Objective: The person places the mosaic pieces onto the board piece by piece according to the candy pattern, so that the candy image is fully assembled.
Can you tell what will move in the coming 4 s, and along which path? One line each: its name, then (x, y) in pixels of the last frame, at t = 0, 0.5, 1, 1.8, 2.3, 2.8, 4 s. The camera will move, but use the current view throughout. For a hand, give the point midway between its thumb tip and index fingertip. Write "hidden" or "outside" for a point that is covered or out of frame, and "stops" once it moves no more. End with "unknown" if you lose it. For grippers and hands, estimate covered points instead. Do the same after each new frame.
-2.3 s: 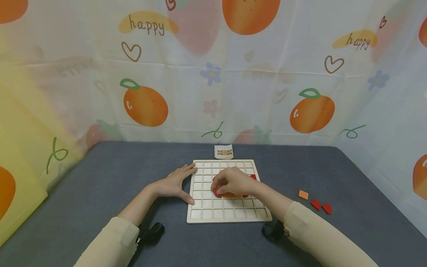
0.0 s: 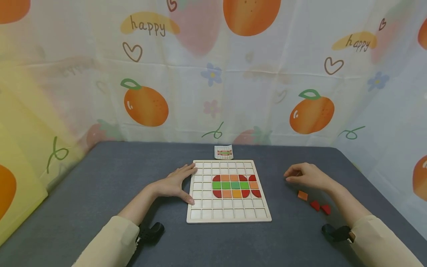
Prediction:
orange square mosaic tile: (303, 195) (303, 195) (303, 195) (303, 192) (302, 186) (281, 181) (235, 181)
right hand: (279, 179) (297, 188) (298, 193) (300, 194) (296, 185) (274, 180) (229, 179)

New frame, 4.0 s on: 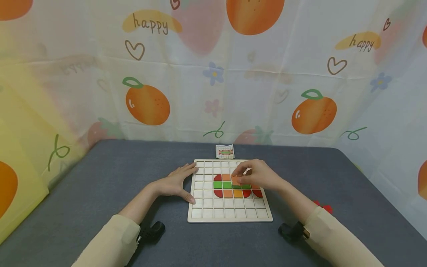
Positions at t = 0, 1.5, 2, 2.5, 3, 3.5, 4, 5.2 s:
orange square mosaic tile: (236, 181) (208, 183) stops
right hand: (230, 178) (203, 181) (203, 184) (205, 175) (230, 171) (259, 177) (290, 191) (311, 203)

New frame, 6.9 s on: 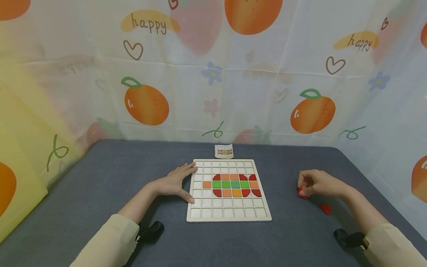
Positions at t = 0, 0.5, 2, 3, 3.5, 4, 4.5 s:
red quarter-circle mosaic tile: (302, 193) (281, 179) (216, 167) (207, 173) (207, 176) stops
right hand: (295, 191) (274, 177) (212, 165) (202, 171) (202, 174) (203, 174) (225, 166)

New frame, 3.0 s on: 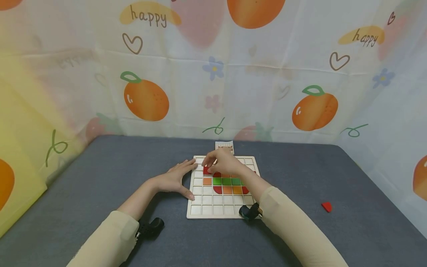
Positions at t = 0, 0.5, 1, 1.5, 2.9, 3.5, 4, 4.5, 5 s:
red quarter-circle mosaic tile: (327, 206) (327, 206) (327, 206) (327, 206) (327, 206) (328, 207) (325, 201) (307, 193) (278, 181)
right hand: (202, 168) (203, 171) (204, 171) (226, 164) (315, 198) (321, 206) (319, 201) (301, 194) (270, 184)

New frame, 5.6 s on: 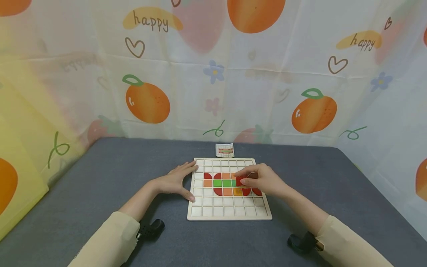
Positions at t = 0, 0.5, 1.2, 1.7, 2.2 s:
red quarter-circle mosaic tile: (240, 181) (213, 186) (207, 191) stops
right hand: (234, 179) (209, 184) (204, 188) (204, 189) (205, 181)

